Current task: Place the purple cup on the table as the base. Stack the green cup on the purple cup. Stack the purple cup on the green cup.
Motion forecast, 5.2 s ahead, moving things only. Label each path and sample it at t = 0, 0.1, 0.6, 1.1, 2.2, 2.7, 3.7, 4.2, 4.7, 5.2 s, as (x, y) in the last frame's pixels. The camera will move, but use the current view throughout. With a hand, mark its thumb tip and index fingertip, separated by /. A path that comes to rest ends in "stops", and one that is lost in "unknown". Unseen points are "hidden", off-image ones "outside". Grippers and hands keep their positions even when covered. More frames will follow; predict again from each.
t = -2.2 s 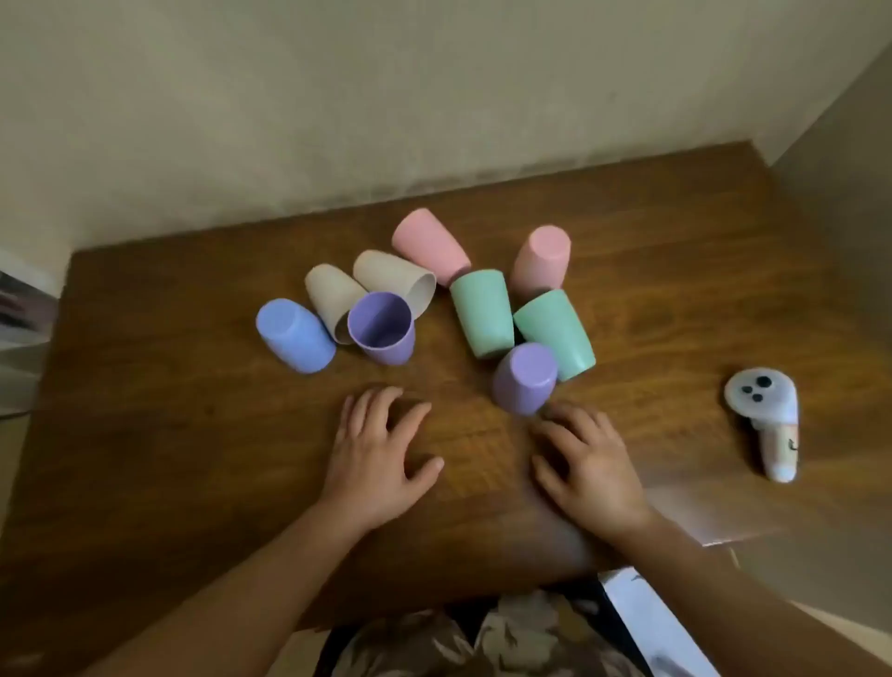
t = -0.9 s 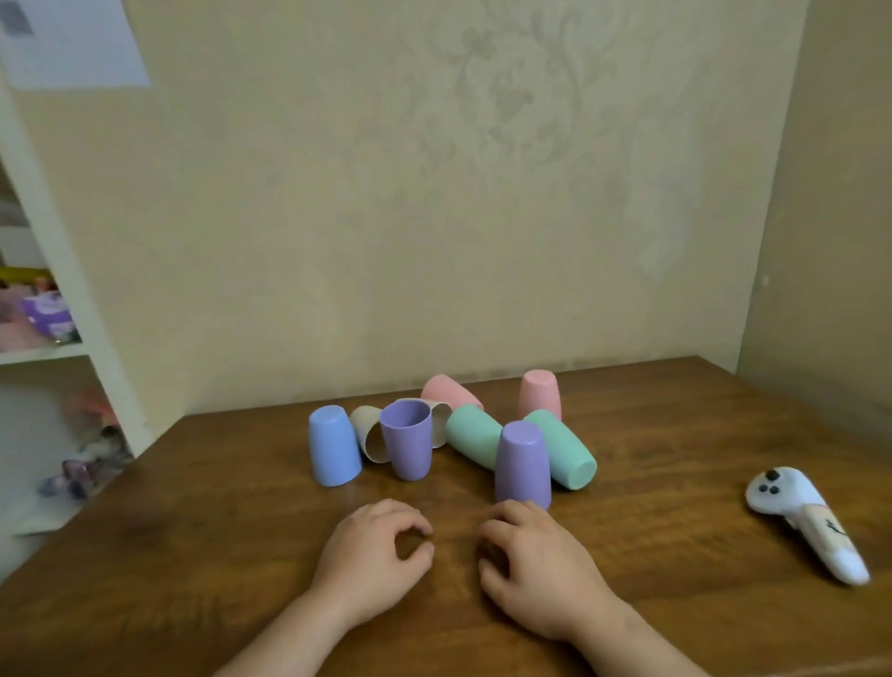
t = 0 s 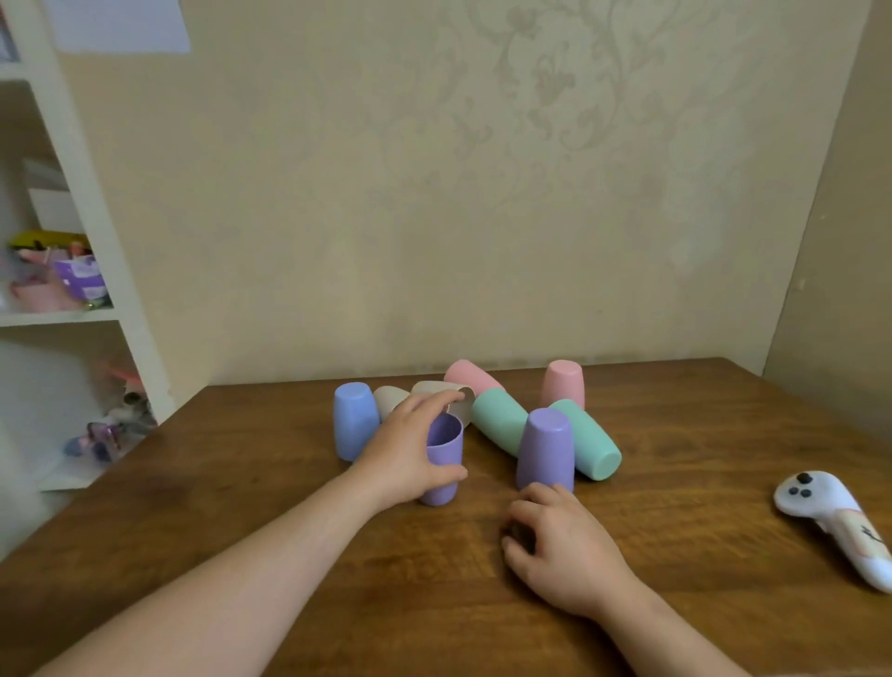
purple plastic cup: (442, 458) (436, 464) (432, 462) (434, 459) (437, 466) (422, 475) (430, 470) stops
green plastic cup: (588, 441) (588, 441) (588, 441) (588, 441) (632, 381) (418, 411) (425, 423) stops
purple plastic cup: (546, 449) (546, 449) (546, 449) (546, 449) (546, 449) (546, 449) (538, 459) (514, 460) (503, 474) (520, 370)
left hand: (464, 470)/(461, 392) (458, 483)/(432, 390) (463, 496)/(427, 442) (467, 493)/(431, 437) (463, 485)/(425, 426) (455, 487)/(419, 435) (458, 486)/(404, 417) (460, 479)/(409, 417) (453, 469)/(404, 411) (449, 467)/(406, 414)
right hand: (503, 533)/(499, 524) (503, 532)/(498, 522) (505, 532)/(500, 524) (600, 417)/(612, 409) (588, 396)/(649, 361) (398, 440)/(431, 377) (536, 473)/(516, 397) (507, 478)/(543, 429) (484, 513)/(501, 440) (489, 377)/(531, 347)

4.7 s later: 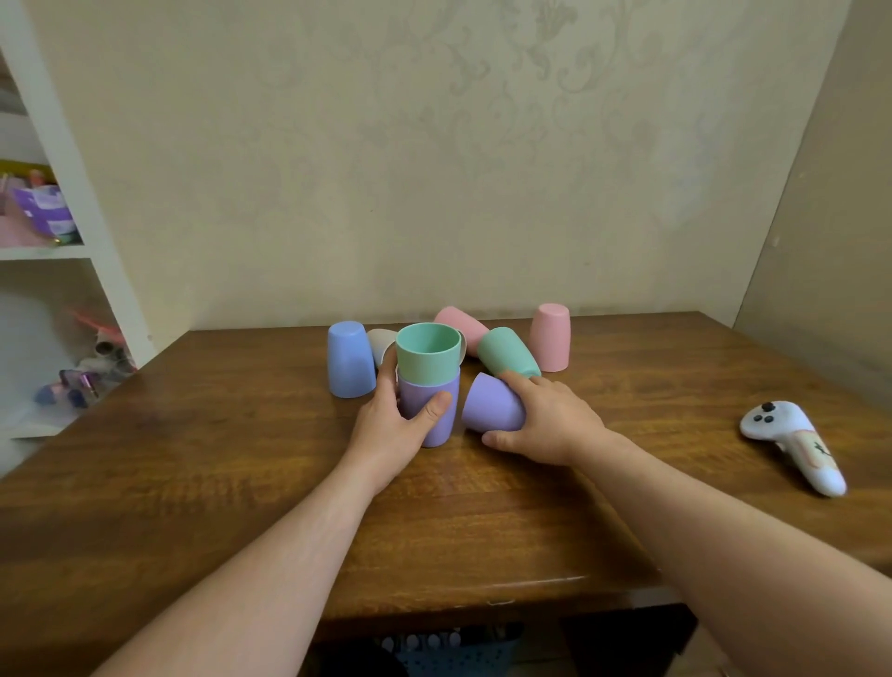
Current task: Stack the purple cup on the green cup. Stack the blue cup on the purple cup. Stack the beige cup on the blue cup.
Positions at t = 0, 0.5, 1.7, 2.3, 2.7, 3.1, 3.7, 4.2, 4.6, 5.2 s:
purple plastic cup: (429, 406) (427, 404) (474, 389) stops
green plastic cup: (428, 356) (426, 354) (475, 352) stops
purple plastic cup: (496, 405) (518, 299) (475, 310) (473, 308) (473, 308) (473, 308) (473, 307) (479, 313) stops
blue plastic cup: (350, 359) (350, 359) (350, 359) (354, 363) (327, 361) (351, 384) (373, 290) (473, 265) (472, 271) (473, 277)
left hand: (452, 395)/(402, 344) (447, 395)/(403, 348) (458, 431)/(449, 401) (325, 363)/(379, 329) (316, 392)/(313, 342) (343, 419)/(345, 368) (396, 299)/(364, 282) (500, 287)/(478, 278) (493, 287)/(452, 248) (434, 290)/(430, 262)
right hand: (478, 438)/(494, 374) (490, 303)/(530, 278) (447, 402)/(474, 366) stops

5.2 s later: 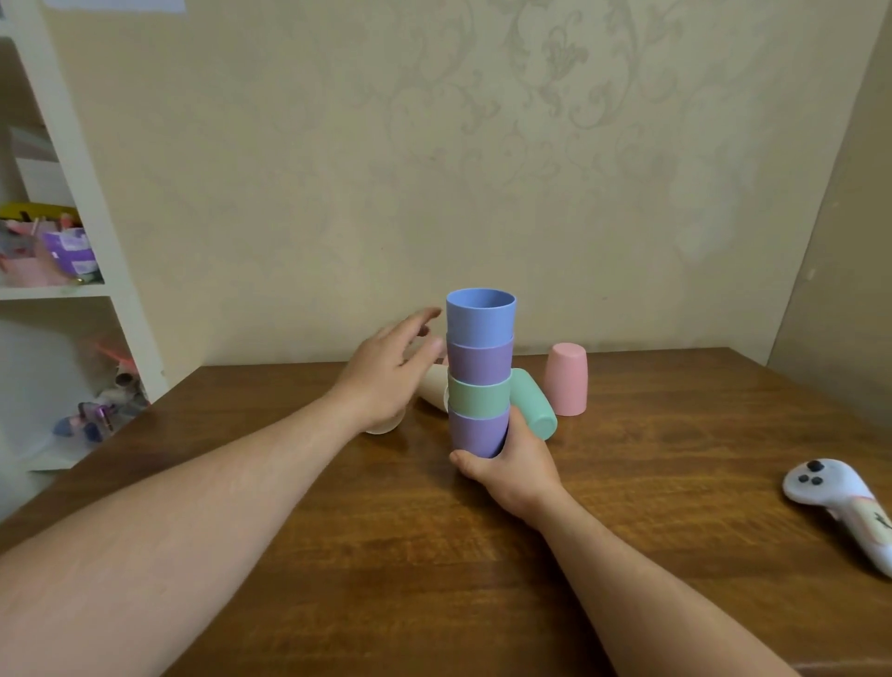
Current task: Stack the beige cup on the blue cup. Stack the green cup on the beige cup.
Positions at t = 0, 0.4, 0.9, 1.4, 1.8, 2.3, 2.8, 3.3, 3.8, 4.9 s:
purple plastic cup: (479, 434) (476, 435) (476, 433) (474, 439) (475, 438) (475, 438) (475, 438) (472, 440) (455, 457) (443, 453)
green plastic cup: (479, 399) (477, 400) (476, 397) (476, 398) (477, 397) (475, 398) (475, 398) (473, 399) (449, 400) (437, 396)
purple plastic cup: (479, 363) (477, 366) (477, 362) (476, 361) (477, 363) (479, 365) (478, 364) (476, 365) (449, 369) (438, 365)
blue plastic cup: (481, 320) (479, 320) (478, 318) (477, 319) (479, 318) (491, 330) (490, 332) (491, 329) (450, 331) (436, 326)
beige plastic cup: (385, 422) (385, 422) (391, 386) (393, 422) (399, 248) (482, 250) (478, 268) (469, 272) (428, 285) (387, 264)
green plastic cup: (532, 403) (532, 403) (532, 403) (532, 403) (532, 403) (532, 403) (532, 403) (532, 403) (532, 403) (505, 407)
left hand: (438, 336)/(435, 305) (341, 409)/(411, 374) (404, 425)/(396, 355) (422, 434)/(381, 380) (434, 273)/(391, 265) (506, 302)/(473, 278) (519, 293)/(473, 274) (513, 295)/(459, 247) (486, 414)/(446, 368) (468, 406)/(424, 360)
right hand: (451, 454)/(481, 414) (450, 453)/(478, 412) (445, 443)/(487, 386) (458, 429)/(494, 375) (456, 426)/(483, 382) (456, 425)/(483, 382) (456, 425)/(482, 383) (454, 427)/(480, 384) (466, 462)/(459, 413) (498, 428)/(516, 384)

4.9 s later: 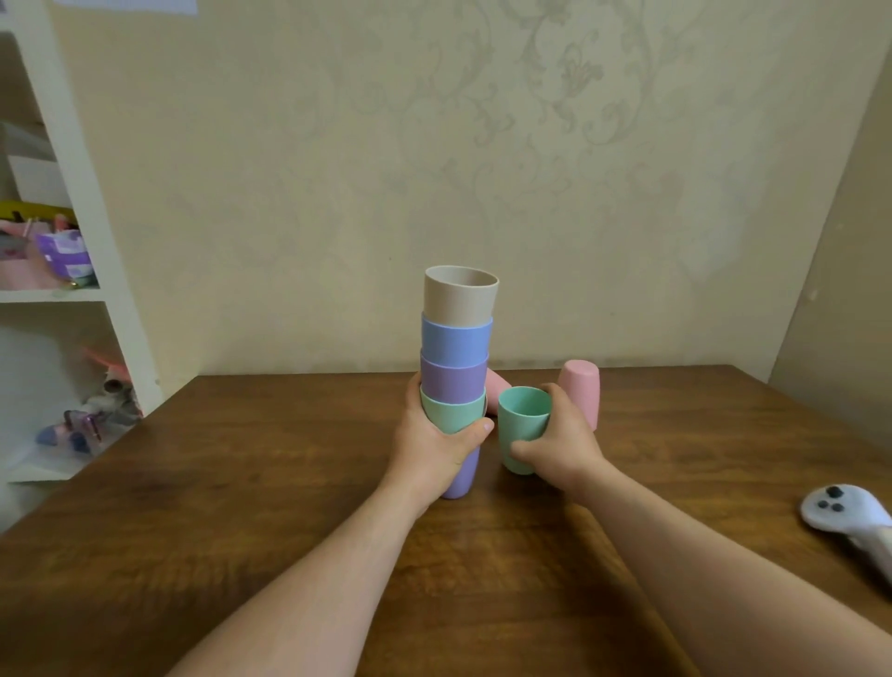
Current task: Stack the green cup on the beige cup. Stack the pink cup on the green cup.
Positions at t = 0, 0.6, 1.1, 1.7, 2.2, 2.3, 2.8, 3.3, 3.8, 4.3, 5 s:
purple plastic cup: (460, 475) (461, 475) (462, 474) (463, 474) (463, 472) (459, 470) (467, 451) (469, 449) (469, 464) stops
green plastic cup: (453, 415) (453, 413) (452, 413) (453, 413) (453, 413) (453, 410) (480, 415) (483, 412) (485, 423) stops
beige plastic cup: (460, 297) (460, 299) (442, 307) (448, 303) (459, 300) (460, 300) (471, 300) (471, 300) (472, 306) (474, 308) (465, 308)
green plastic cup: (523, 427) (507, 176) (448, 248) (465, 252) (466, 253) (465, 254) (478, 253) stops
pink plastic cup: (580, 391) (580, 391) (580, 391) (580, 391) (580, 391) (580, 391) (580, 391) (564, 391) (595, 307) (541, 46) (525, 116)
left hand: (485, 426)/(439, 377) (493, 418)/(439, 371) (486, 419)/(436, 372) (487, 417)/(433, 373) (493, 411)/(441, 373) (494, 407)/(440, 373) (505, 377)/(465, 345) (503, 372)/(464, 341) (504, 391)/(467, 358) (512, 382)/(464, 348) (507, 379)/(466, 351)
right hand: (514, 448)/(531, 402) (475, 175)/(537, 147) (421, 284)/(456, 224) (435, 282)/(471, 234) (430, 322)/(457, 286) (428, 323)/(455, 287) (561, 360)/(553, 324) (555, 433)/(573, 385) (535, 322)/(557, 322) (472, 185)/(525, 143) (442, 263)/(483, 229)

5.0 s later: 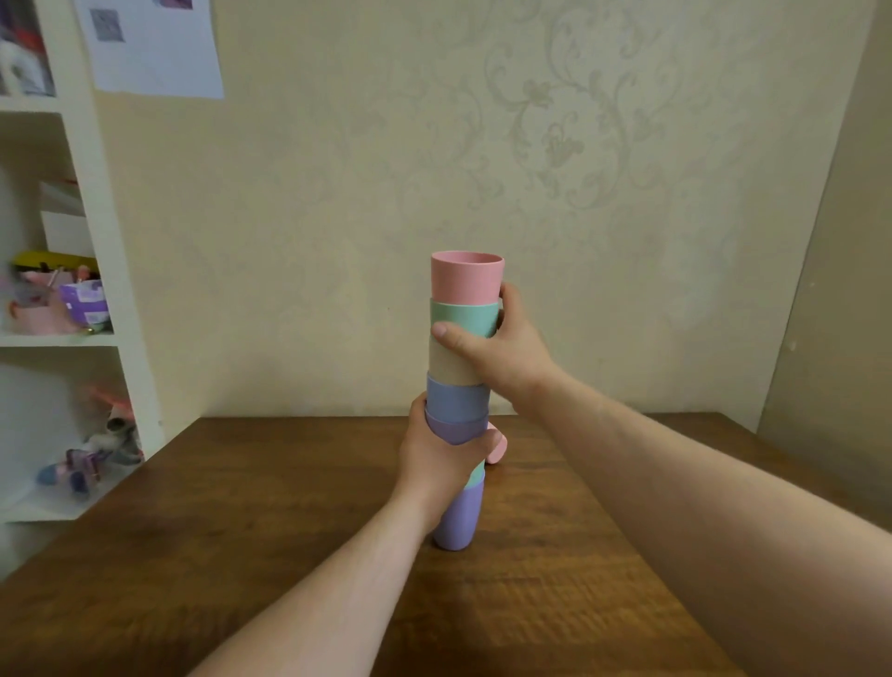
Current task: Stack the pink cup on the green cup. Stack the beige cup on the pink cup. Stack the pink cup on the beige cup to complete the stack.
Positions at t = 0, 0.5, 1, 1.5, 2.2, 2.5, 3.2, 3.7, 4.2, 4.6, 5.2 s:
purple plastic cup: (459, 516) (471, 526) (504, 500) (504, 500) (502, 502) (504, 502) (504, 501) (489, 498) (470, 468) (468, 465) (473, 492)
green plastic cup: (474, 476) (454, 470) (496, 463) (494, 464) (492, 465) (493, 466) (493, 465) (480, 462) (472, 436) (470, 435) (474, 454)
purple plastic cup: (457, 431) (462, 429) (508, 424) (508, 426) (507, 425) (508, 426) (507, 426) (499, 426) (481, 411) (478, 412) (484, 425)
blue plastic cup: (457, 402) (464, 400) (510, 394) (510, 397) (509, 396) (509, 397) (509, 396) (505, 404) (479, 379) (475, 379) (482, 391)
beige plastic cup: (453, 364) (467, 362) (515, 359) (513, 361) (513, 361) (513, 362) (512, 363) (499, 359) (477, 352) (476, 354) (480, 362)
green plastic cup: (466, 318) (469, 322) (518, 321) (517, 323) (517, 324) (516, 326) (517, 327) (501, 324) (478, 317) (479, 319) (482, 327)
pink plastic cup: (466, 279) (485, 285) (552, 280) (553, 269) (549, 266) (557, 249) (572, 261) (538, 259) (473, 247) (467, 246) (496, 229)
beige plastic cup: hidden (425, 438) (455, 462) (441, 463) (417, 435) (433, 203) (531, 234) (504, 239) (481, 238) stops
pink plastic cup: (496, 444) (496, 444) (496, 444) (496, 444) (496, 444) (496, 444) (496, 444) (496, 444) (496, 444) (521, 374) (567, 245)
left hand: (492, 433)/(454, 405) (495, 475)/(467, 438) (429, 471)/(460, 428) (426, 498)/(435, 436) (443, 434)/(405, 383) (459, 179)/(410, 185) (564, 254)/(494, 184) (524, 389)/(497, 358) (499, 368)/(474, 344) (499, 372)/(473, 344) (510, 380)/(476, 354)
right hand: (430, 329)/(469, 296) (431, 446)/(458, 404) (475, 433)/(503, 402) (479, 441)/(505, 411) (475, 439)/(501, 414) (478, 438)/(505, 412) (471, 437)/(502, 403) (469, 443)/(485, 400) (523, 413)/(526, 394) (478, 423)/(494, 397) (543, 258)/(578, 247)

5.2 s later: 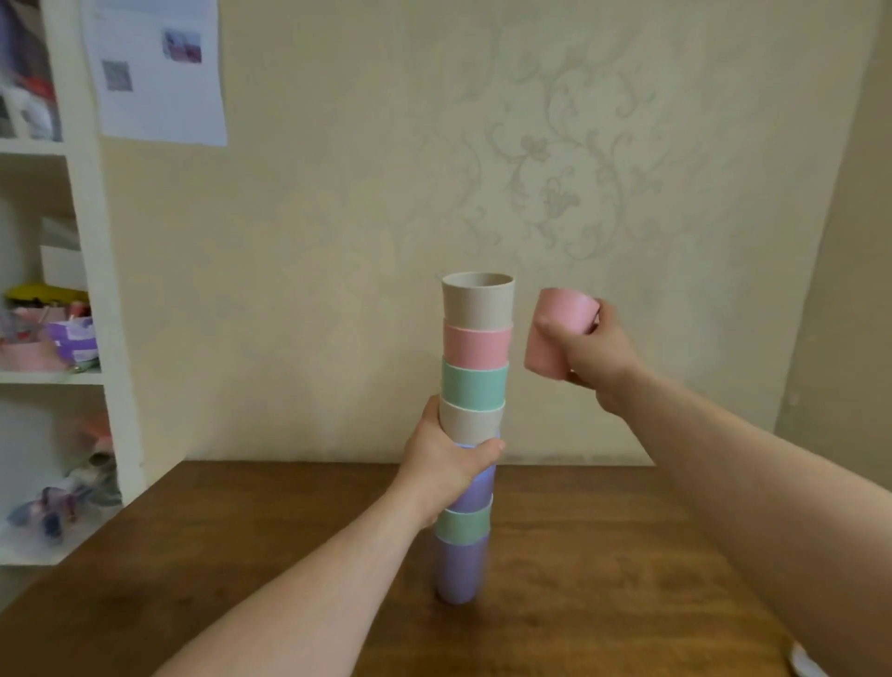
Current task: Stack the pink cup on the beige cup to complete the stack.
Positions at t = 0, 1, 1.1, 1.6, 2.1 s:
purple plastic cup: (460, 569) (462, 584) (463, 585) (467, 582) (457, 544)
green plastic cup: (463, 525) (467, 535) (467, 536) (482, 542) (460, 504)
purple plastic cup: (474, 493) (477, 502) (477, 502) (475, 498) (461, 478)
beige plastic cup: (478, 302) (475, 311) (475, 313) (499, 309) (470, 302)
pink plastic cup: (559, 332) (495, 250) (497, 250) (508, 261) (472, 256)
left hand: (502, 446)/(468, 414) (505, 451)/(475, 420) (504, 451)/(475, 420) (513, 520)/(471, 457) (474, 564)/(459, 501)
right hand: (538, 318)/(574, 306) (467, 285)/(503, 232) (467, 286)/(502, 232) (464, 429)/(487, 367) (435, 529)/(458, 478)

